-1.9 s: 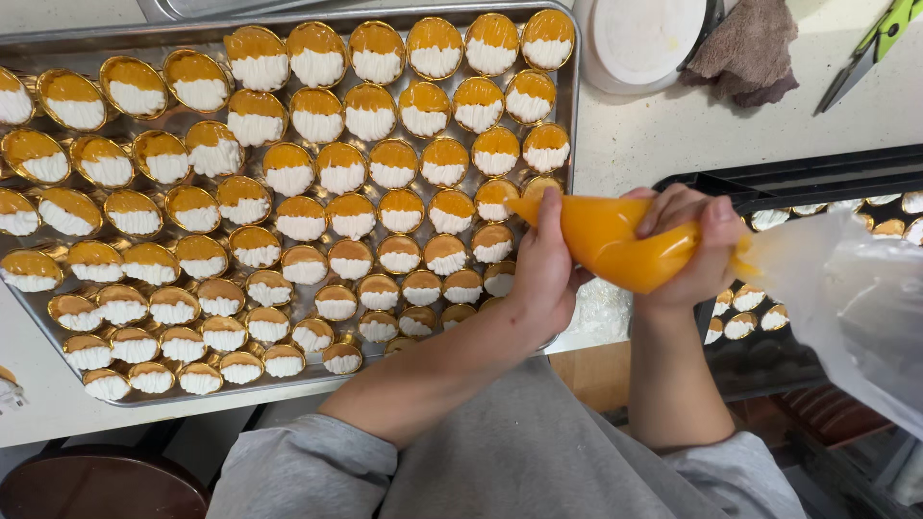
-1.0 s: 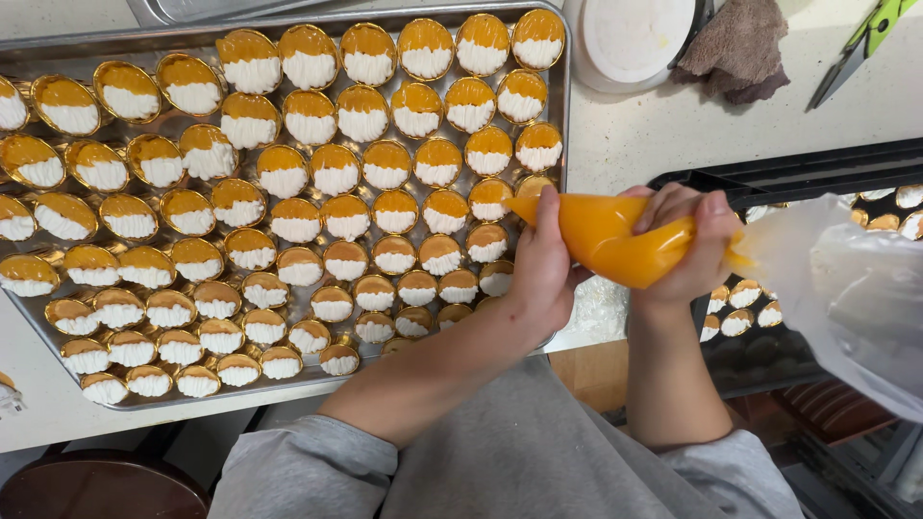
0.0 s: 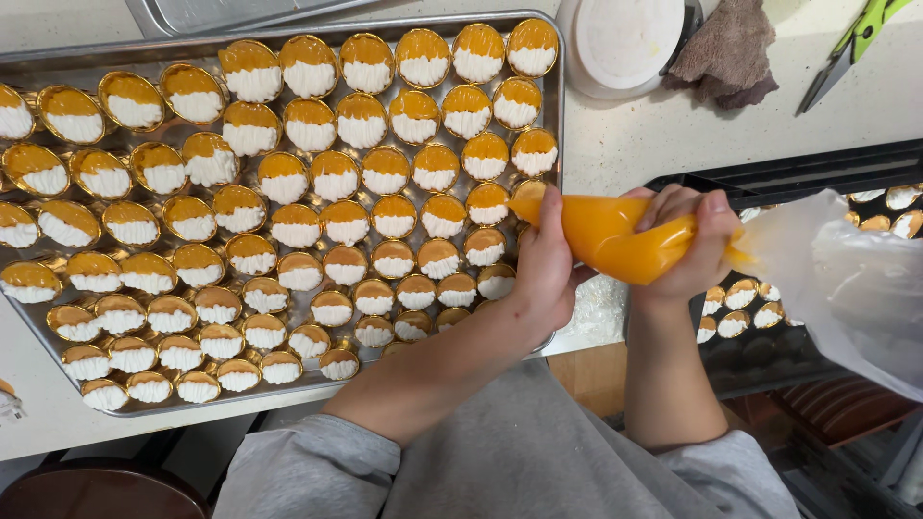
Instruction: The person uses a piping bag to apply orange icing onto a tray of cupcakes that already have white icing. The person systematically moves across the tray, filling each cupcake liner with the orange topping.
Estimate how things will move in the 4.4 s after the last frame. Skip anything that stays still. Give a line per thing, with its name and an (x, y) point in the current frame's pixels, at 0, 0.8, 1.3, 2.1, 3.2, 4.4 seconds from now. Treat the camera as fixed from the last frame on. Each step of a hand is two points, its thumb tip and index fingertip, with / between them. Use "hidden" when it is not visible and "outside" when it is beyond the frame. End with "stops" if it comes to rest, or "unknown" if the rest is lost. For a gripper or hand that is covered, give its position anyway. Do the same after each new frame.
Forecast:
piping bag of orange icing: (643, 247) (659, 263) (701, 315) (735, 235) (736, 234) (737, 218)
left hand: (549, 192)/(588, 207) (565, 199)/(593, 210) (626, 223)/(643, 234) (631, 189)/(667, 186) (630, 193)/(658, 188) (638, 174)/(671, 178)
right hand: (719, 201)/(685, 231) (740, 238)/(688, 253) (764, 355)/(744, 280) (829, 210)/(751, 237) (827, 204)/(755, 232) (828, 183)/(766, 213)

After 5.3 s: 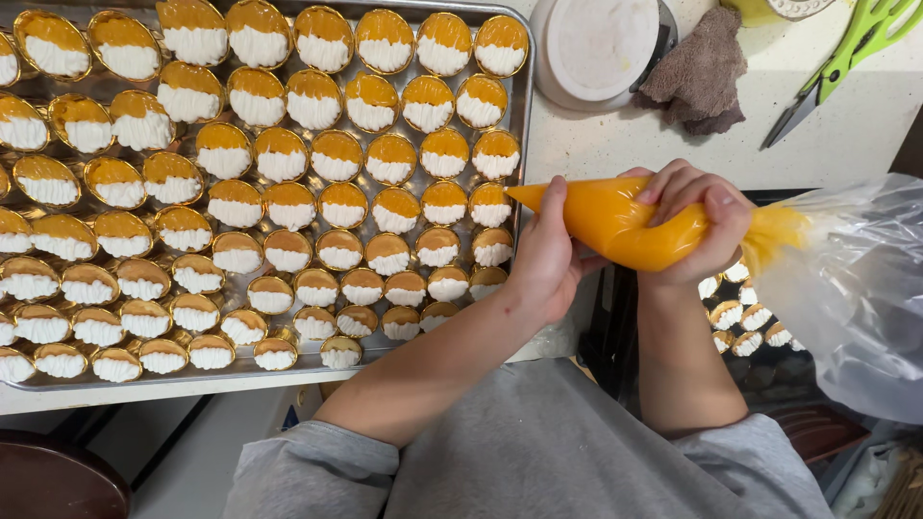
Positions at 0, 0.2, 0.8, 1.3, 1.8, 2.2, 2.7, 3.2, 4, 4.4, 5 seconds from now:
piping bag of orange icing: (646, 232) (648, 238) (647, 234) (602, 287) (255, 359) (176, 337) outside outside outside outside outside
left hand: (553, 183)/(592, 191) (556, 190)/(595, 196) (557, 193)/(593, 197) (497, 240)/(522, 231) (184, 296)/(243, 285) (119, 277)/(183, 268) outside outside outside outside outside
right hand: (720, 199)/(673, 223) (719, 202)/(673, 234) (717, 200)/(668, 230) (718, 292)/(624, 257) (284, 363)/(238, 361) (188, 331)/(168, 359) outside outside outside outside outside

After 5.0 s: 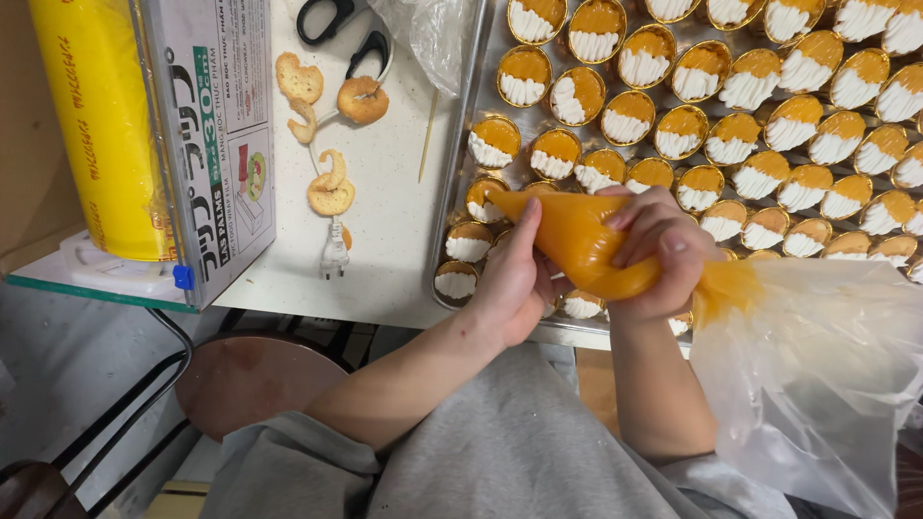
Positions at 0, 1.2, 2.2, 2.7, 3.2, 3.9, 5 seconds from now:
piping bag of orange icing: (601, 255) (608, 259) (594, 256) (573, 267) (661, 301) (647, 269) (652, 260)
left hand: (528, 204)/(565, 206) (534, 206)/(576, 211) (526, 196)/(573, 205) (503, 209)/(549, 209) (580, 238)/(614, 245) (563, 208)/(609, 223) (574, 202)/(616, 216)
right hand: (673, 242)/(632, 267) (676, 246)/(636, 267) (650, 244)/(615, 264) (624, 266)/(593, 274) (749, 322)/(690, 328) (739, 268)/(682, 280) (754, 250)/(703, 270)

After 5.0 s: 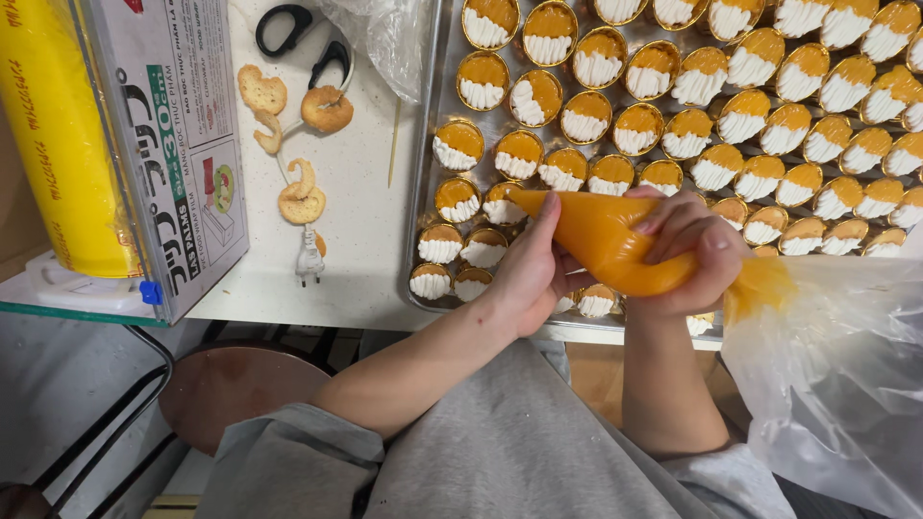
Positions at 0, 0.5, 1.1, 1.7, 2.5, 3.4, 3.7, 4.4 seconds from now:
piping bag of orange icing: (625, 252) (628, 249) (630, 244) (636, 239) (639, 239) (634, 244) (652, 261) (724, 333)
left hand: (547, 198)/(590, 210) (549, 199)/(587, 208) (551, 197)/(591, 206) (556, 189)/(595, 201) (561, 189)/(598, 202) (559, 195)/(600, 206) (572, 201)/(612, 218) (657, 255)/(677, 254)
right hand: (717, 239)/(672, 260) (720, 231)/(675, 257) (723, 228)/(676, 254) (729, 223)/(686, 246) (731, 225)/(686, 249) (724, 230)/(682, 253) (753, 267)/(696, 277) (796, 383)/(810, 321)

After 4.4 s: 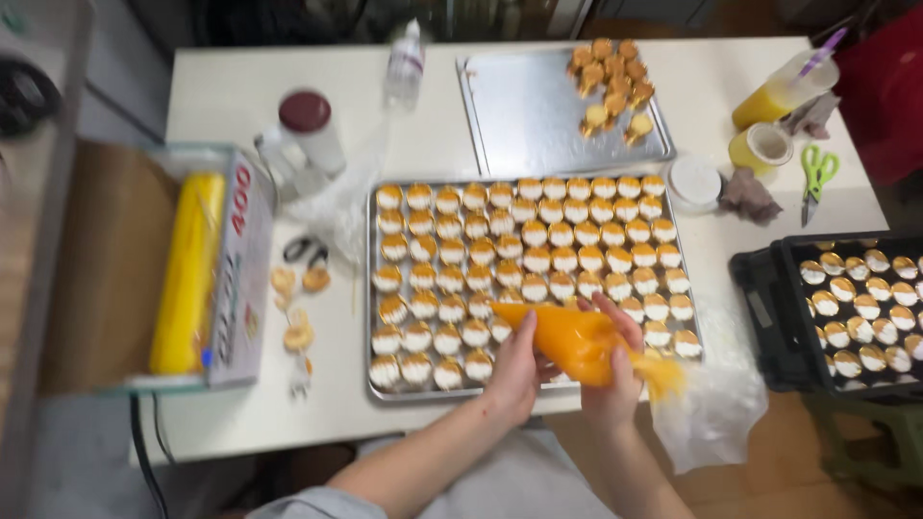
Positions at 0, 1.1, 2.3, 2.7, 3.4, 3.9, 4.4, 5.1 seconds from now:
piping bag of orange icing: (588, 347) (568, 316) (569, 314) (571, 314) (575, 313) (578, 313) (582, 315) (587, 316)
right hand: (624, 350)/(612, 312) (600, 293)/(583, 312) (599, 287)/(589, 308) (604, 287)/(593, 309) (611, 286)/(599, 306) (615, 288)/(601, 306) (621, 288)/(608, 306) (626, 288)/(612, 306)

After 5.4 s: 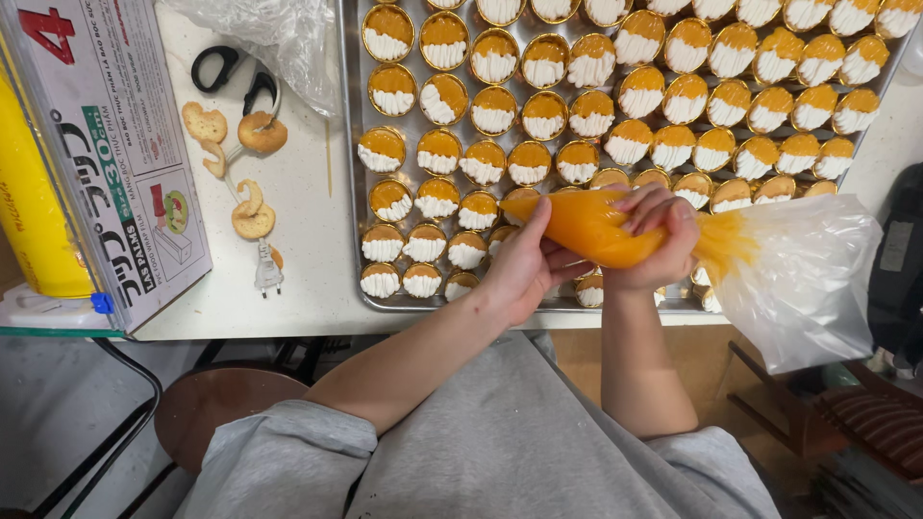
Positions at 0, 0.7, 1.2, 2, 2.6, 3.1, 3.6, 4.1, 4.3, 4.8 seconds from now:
piping bag of orange icing: (609, 232) (643, 239) (633, 226) (640, 226) (642, 228) (649, 226) (650, 227) (653, 229) (659, 217) (656, 220)
left hand: (538, 204)/(577, 215) (573, 204)/(609, 216) (562, 196)/(599, 208) (569, 193)/(606, 205) (572, 198)/(604, 212) (579, 197)/(608, 209) (583, 199)/(609, 211) (586, 201)/(606, 211) (591, 189)/(614, 202) (590, 190)/(613, 206)
right hand: (686, 213)/(650, 232) (726, 228)/(686, 246) (711, 205)/(672, 229) (721, 208)/(686, 226) (724, 209)/(691, 227) (733, 208)/(699, 226) (733, 208)/(701, 228) (736, 210)/(702, 230) (746, 200)/(710, 220) (742, 202)/(709, 220)

